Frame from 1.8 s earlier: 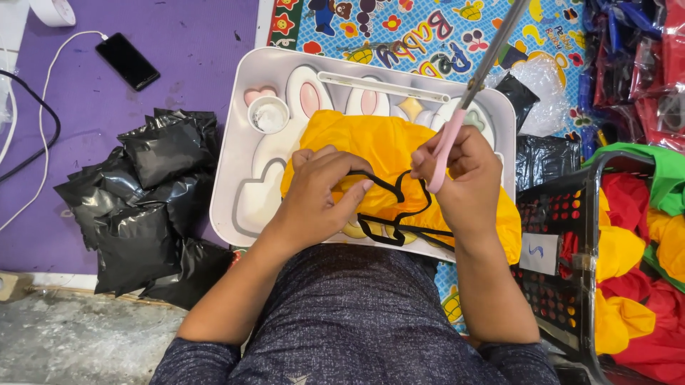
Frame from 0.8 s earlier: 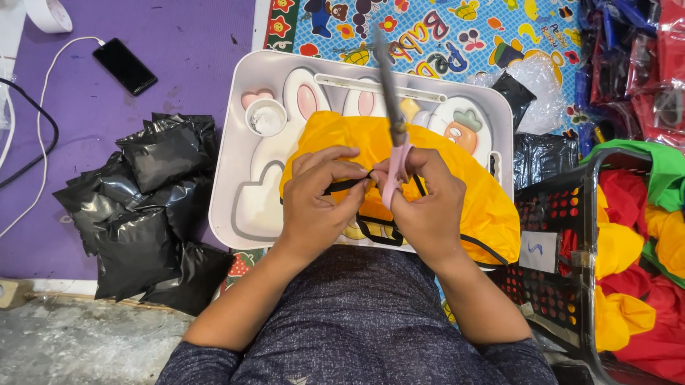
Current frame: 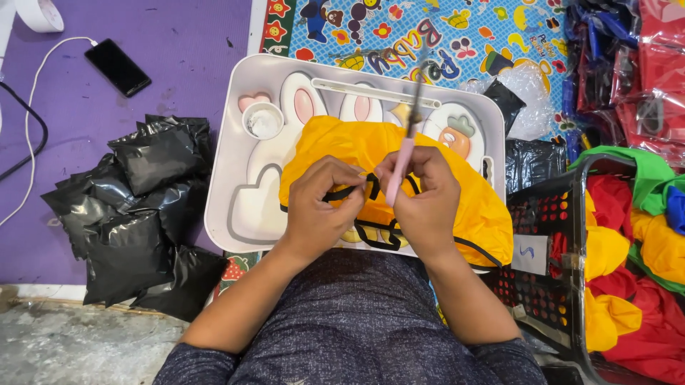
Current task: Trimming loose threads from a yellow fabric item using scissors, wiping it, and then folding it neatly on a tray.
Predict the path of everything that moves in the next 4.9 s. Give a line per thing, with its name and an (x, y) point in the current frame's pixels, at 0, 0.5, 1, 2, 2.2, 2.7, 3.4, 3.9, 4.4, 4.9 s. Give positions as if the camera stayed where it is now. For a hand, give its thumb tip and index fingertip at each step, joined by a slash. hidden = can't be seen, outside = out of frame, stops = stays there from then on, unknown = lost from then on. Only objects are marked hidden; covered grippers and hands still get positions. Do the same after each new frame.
yellow fabric cover with black trim: (391, 166) (404, 182) (404, 181) (399, 176) (394, 186) (393, 174) (390, 181) (386, 183) (358, 164) (377, 157)
pink-handled scissors: (410, 134) (394, 202) (396, 219) (434, 175) (405, 186) (403, 205) (432, 195) (422, 160) (543, 154) (610, 140)
left hand: (361, 182)/(362, 183) (343, 168)/(347, 171) (348, 179)/(342, 178) (352, 175)/(353, 169) (345, 174)/(339, 164) (346, 179)/(325, 158) (348, 182)/(323, 153) (335, 169)/(349, 150) (268, 130)/(252, 158) (282, 146)/(259, 137)
right hand: (379, 169)/(393, 164) (394, 253)/(413, 231) (419, 265)/(424, 245) (407, 213)/(425, 196) (401, 233)/(430, 203) (432, 235)/(434, 213) (441, 226)/(443, 215) (399, 174)/(413, 165) (454, 164)/(485, 165) (519, 151)/(546, 144)

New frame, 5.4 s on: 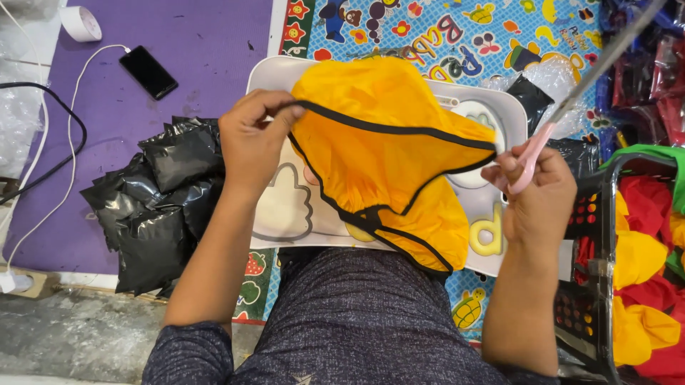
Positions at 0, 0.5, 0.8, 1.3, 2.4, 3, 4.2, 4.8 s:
yellow fabric cover with black trim: (383, 150) (341, 126) (357, 131) (405, 116) (409, 165) (386, 160) (485, 142) (394, 155)
pink-handled scissors: (551, 123) (505, 201) (499, 207) (511, 212) stops
left hand: (301, 113)/(298, 103) (265, 87)/(268, 68) (301, 97)/(290, 83) (424, 177)/(428, 167) (349, 178)/(359, 174) (365, 178)/(377, 185) (323, 178)/(323, 138) (221, 139)/(234, 108)
right hand: (506, 161)/(521, 153) (502, 240)/(519, 234) (496, 247)/(508, 247) (416, 200)/(432, 192) (511, 133)/(509, 133) (381, 184)/(383, 171) (646, 134)/(647, 115) (560, 173)/(561, 162)

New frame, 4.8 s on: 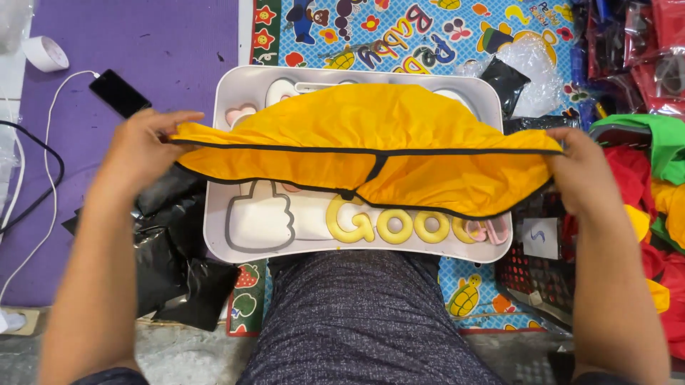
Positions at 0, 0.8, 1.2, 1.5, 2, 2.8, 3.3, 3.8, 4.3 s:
yellow fabric cover with black trim: (369, 148) (339, 190) (334, 77) (350, 198) (357, 88) (349, 154) (331, 148) (328, 146) (332, 141)
pink-handled scissors: (488, 226) (488, 226) (488, 226) (488, 226) (488, 226) (478, 204) (506, 208) (484, 234) (456, 268)
left hand: (188, 150)/(197, 117) (89, 199)/(139, 165) (104, 173)/(124, 139) (120, 214)/(165, 185) (89, 158)/(104, 112) (195, 199)/(163, 176) (154, 164)/(163, 166) (178, 219)/(176, 171) (163, 176)/(159, 149)
right hand: (543, 148)/(543, 136) (586, 180)/(545, 148) (581, 183)/(559, 141) (580, 204)/(549, 177) (619, 145)/(607, 137) (459, 214)/(486, 202) (504, 238)/(491, 233) (469, 256)/(474, 251) (494, 164)/(498, 158)

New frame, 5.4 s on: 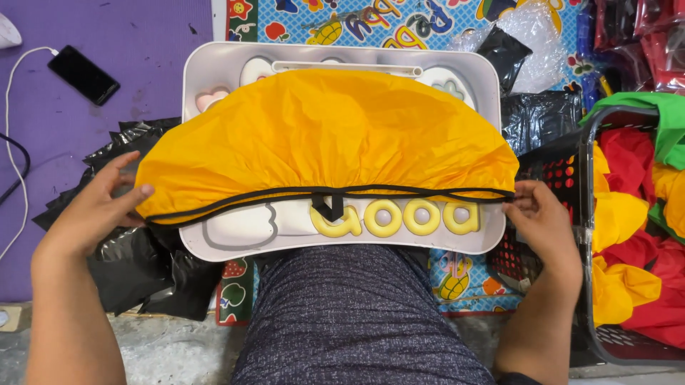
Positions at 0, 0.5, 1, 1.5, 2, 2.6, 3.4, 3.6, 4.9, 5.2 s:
yellow fabric cover with black trim: (330, 139) (352, 149) (337, 145) (340, 143) (343, 134) (339, 128) (345, 130) (338, 129) stops
left hand: (149, 191)/(138, 155) (398, 87)/(403, 57) (444, 102)/(441, 87) (479, 108)/(483, 109) (486, 102)/(487, 102) (459, 117)/(467, 100) (301, 85)/(298, 62) (277, 89)/(264, 73) (200, 215)/(172, 175) (208, 216)/(195, 181)
right hand: (507, 210)/(514, 189) (441, 193)/(448, 186) (444, 198)/(447, 195) (446, 201)/(448, 196) (508, 186)/(507, 170) (490, 198)/(498, 184) (432, 166)/(440, 139) (387, 195)/(384, 166) (377, 180)/(362, 160) (350, 184)/(339, 152)

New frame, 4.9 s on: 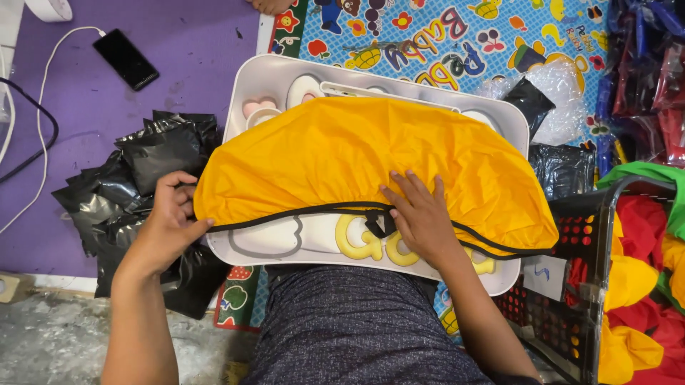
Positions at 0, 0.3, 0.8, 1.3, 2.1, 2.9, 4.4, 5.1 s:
yellow fabric cover with black trim: (369, 160) (365, 160) (365, 147) (404, 141) (417, 160) (398, 164) (372, 156) (381, 154)
left hand: (214, 221)/(192, 177) (221, 223)/(213, 185) (199, 229)/(188, 190) (206, 165)/(206, 113) (311, 129)/(317, 116) (320, 139)/(327, 108) (335, 202)/(350, 175) (397, 227)/(401, 203)
right hand: (394, 209)/(381, 188) (369, 210)/(361, 177) (321, 224)/(320, 180) (315, 210)/(315, 186) (522, 171)/(520, 163) (496, 179)/(503, 178) (486, 229)/(497, 205) (481, 265)/(478, 258)

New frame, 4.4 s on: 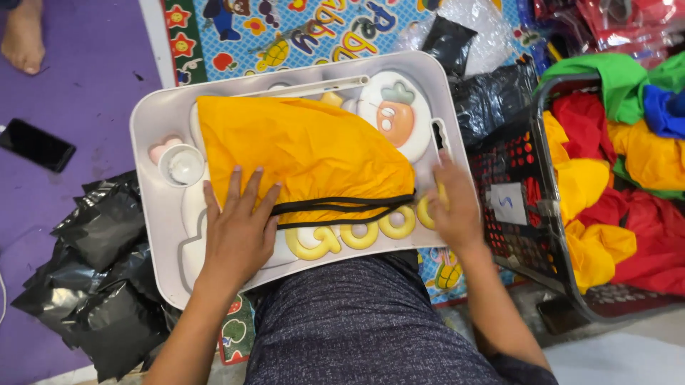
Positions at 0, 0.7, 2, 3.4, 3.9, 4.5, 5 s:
yellow fabric cover with black trim: (294, 158) (300, 154) (294, 163) (289, 177) (279, 167) (274, 172) (170, 104)
small green wiping piece: hidden hidden hidden (260, 120) (278, 158) (318, 127) (355, 99)
left hand: (274, 216)/(279, 185) (342, 219)/(337, 195) (328, 222)/(315, 186) (235, 187)/(205, 171) (218, 189)/(201, 169) (204, 200)/(192, 172) (124, 105)/(117, 31)
right hand: (431, 191)/(433, 164) (454, 219)/(449, 213) (397, 103)/(381, 82) (268, 124)/(265, 117) (288, 168)/(283, 170) (312, 30)/(305, 22) (350, 106)/(347, 84)

